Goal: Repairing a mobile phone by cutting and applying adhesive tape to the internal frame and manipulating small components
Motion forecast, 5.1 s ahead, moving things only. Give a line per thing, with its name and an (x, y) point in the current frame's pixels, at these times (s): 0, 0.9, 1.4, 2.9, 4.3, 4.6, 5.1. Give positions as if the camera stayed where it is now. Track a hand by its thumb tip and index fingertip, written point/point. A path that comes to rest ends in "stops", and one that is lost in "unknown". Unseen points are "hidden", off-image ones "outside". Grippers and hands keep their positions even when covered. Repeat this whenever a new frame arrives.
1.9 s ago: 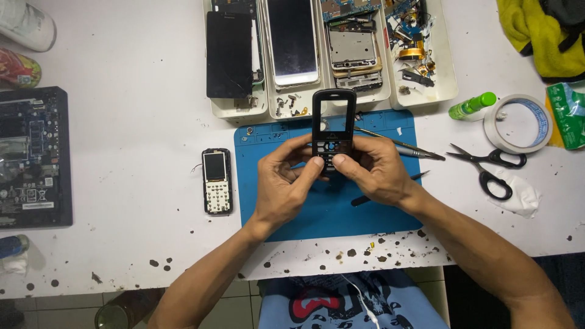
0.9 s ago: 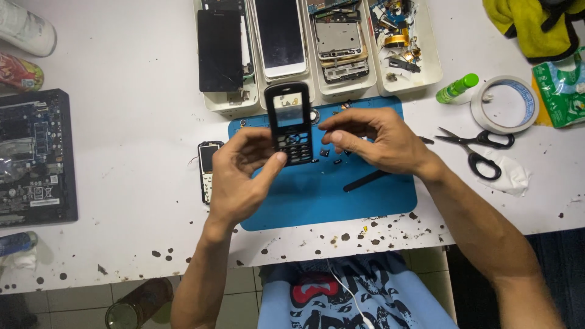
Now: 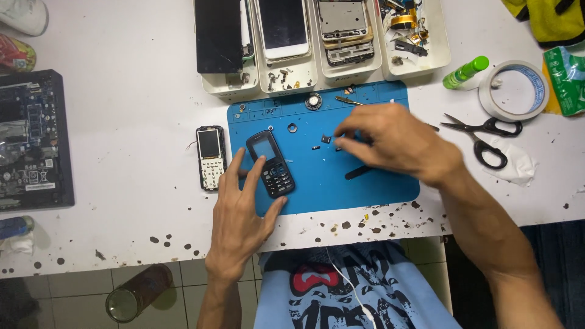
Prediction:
black phone front cover with keypad: (271, 164) (273, 170) (278, 174) (285, 167) stops
left hand: (282, 199)/(263, 158) (287, 198)/(255, 138) (295, 208)/(253, 155) (300, 204)/(261, 143) (278, 178)/(262, 152) (277, 175)/(262, 144) (288, 194)/(269, 155)
right hand: (341, 140)/(337, 137) (299, 153)/(281, 145) (298, 170)/(278, 164) (300, 172)/(294, 122) (305, 170)/(298, 124) (300, 169)/(295, 127) (299, 166)/(292, 139)

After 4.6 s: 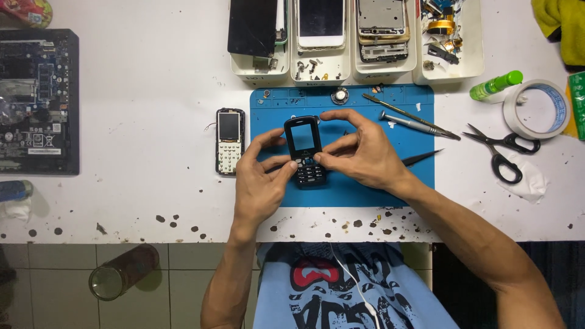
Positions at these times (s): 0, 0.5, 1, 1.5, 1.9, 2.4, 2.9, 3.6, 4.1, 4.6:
left hand: (295, 165)/(283, 132) (305, 186)/(290, 144) (307, 186)/(295, 153) (309, 185)/(300, 156) (308, 183)/(303, 158) (310, 185)/(307, 163) (310, 182)/(306, 162) (257, 185)/(256, 188) (258, 179)/(254, 175) (253, 182)/(256, 181)
right hand: (320, 161)/(319, 118) (318, 158)/(314, 130) (329, 161)/(318, 158) (322, 164)/(316, 162) (326, 166)/(321, 163) (325, 166)/(320, 161) (355, 141)/(348, 131) (440, 171)/(448, 163) (427, 171)/(433, 161) (427, 173)/(433, 162)

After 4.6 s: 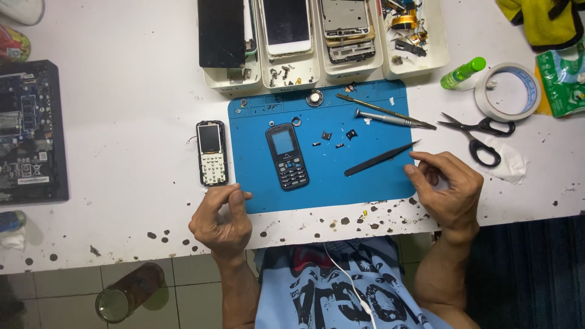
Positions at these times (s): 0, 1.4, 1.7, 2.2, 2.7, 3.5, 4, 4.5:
white adhesive tape roll: (507, 92) hidden (409, 183) (346, 214) (350, 216) (346, 221) (338, 220) (328, 224)
left hand: (235, 189)/(238, 188) (164, 202)/(154, 202) (330, 238)/(312, 215) (367, 239)/(354, 199) (368, 241)/(363, 206) (360, 248)/(364, 232) (353, 248)/(359, 236) (338, 254)/(339, 236)
right hand: (407, 164)/(411, 153) (542, 143)/(544, 126) (442, 207)/(455, 186) (363, 239)/(366, 215) (365, 243)/(377, 234) (362, 230)/(376, 218) (362, 232)/(379, 219) (373, 169)/(370, 154)

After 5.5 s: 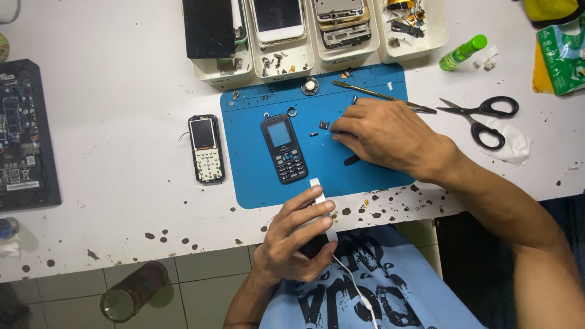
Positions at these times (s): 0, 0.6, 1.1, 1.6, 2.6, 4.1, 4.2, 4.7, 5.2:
white adhesive tape roll: (323, 211) (322, 204) (323, 202) (319, 199) (333, 202) (342, 227) stops
tiny black keypad button piece: (314, 133) (330, 148) (339, 191) (345, 180) (348, 186) (331, 196) (331, 194) stops
left hand: (334, 241)/(328, 222) (335, 232)/(332, 212) (338, 230)/(329, 205) (315, 226)/(321, 202) (317, 199)/(307, 180) (320, 196)/(329, 196) (322, 195)/(330, 195) stops
right hand: (335, 140)/(331, 128) (334, 152)/(332, 145) (340, 195)/(342, 185) (353, 185)/(347, 174) (348, 190)/(355, 181) (341, 199)/(341, 181) (341, 197)/(343, 176) (340, 195)/(349, 168) (339, 193)/(347, 168)

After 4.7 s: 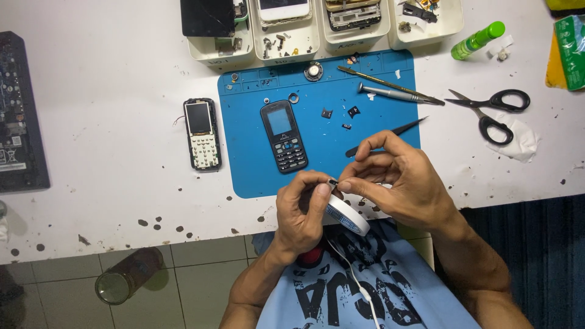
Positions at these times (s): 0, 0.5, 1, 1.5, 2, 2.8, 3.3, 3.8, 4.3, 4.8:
white adhesive tape roll: (346, 215) (345, 216) (345, 219) (342, 217) (343, 203) (342, 185) (341, 176) (329, 181) (323, 176) (328, 176)
black-handled scissors: (488, 110) (488, 110) (488, 110) (488, 110) (488, 110) (488, 110) (488, 110) (486, 110) (533, 107) (408, 183)
left hand: (325, 185)/(336, 184) (328, 184)/(338, 183) (334, 186)/(343, 187) (333, 190)/(345, 188) (329, 200)/(340, 177) (327, 178)/(334, 161) (323, 166)/(323, 165) (316, 172)/(322, 167) (322, 168)/(317, 150) (330, 167)/(332, 155)
right hand: (345, 187)/(356, 160) (345, 185)/(354, 159) (349, 187)/(357, 160) (343, 190)/(353, 160) (344, 179)/(352, 145) (351, 155)/(336, 153) (448, 123)/(450, 98) (511, 127)/(499, 96) (541, 130)/(534, 88) (422, 203)/(384, 176)

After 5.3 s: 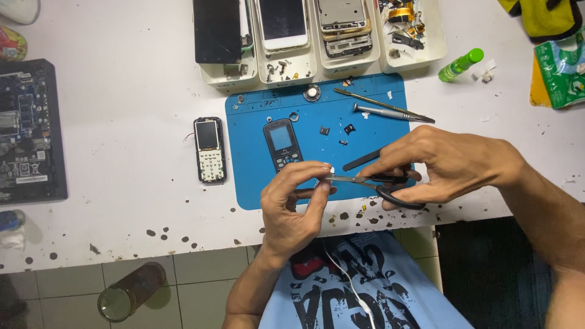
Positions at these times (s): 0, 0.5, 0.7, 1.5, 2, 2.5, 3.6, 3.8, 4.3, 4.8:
white adhesive tape roll: (324, 187) (324, 188) (324, 188) (326, 187) (325, 189) (314, 193) (335, 203) (360, 213) (485, 125) (492, 115)
black-handled scissors: (377, 186) (375, 184) (375, 183) (371, 190) (373, 188) (414, 162) (462, 166) stops
tiny black keypad button piece: hidden hidden hidden hidden hidden hidden hidden hidden (304, 185) (286, 173)
left hand: (328, 184)/(329, 170) (328, 183)/(328, 171) (327, 183)/(328, 171) (329, 189)/(332, 177) (330, 190)/(328, 168) (313, 187)/(307, 164) (346, 210)/(346, 180) (360, 220)/(363, 194) (298, 188)/(281, 177) (285, 176)/(244, 177)
right hand: (389, 202)/(352, 179) (386, 199)/(350, 179) (385, 201)/(350, 179) (385, 207)/(350, 185) (389, 205)/(350, 178) (426, 189)/(420, 145) (443, 188)/(449, 148) (382, 223)/(372, 187) (474, 152)/(482, 141) (472, 143)/(476, 126)

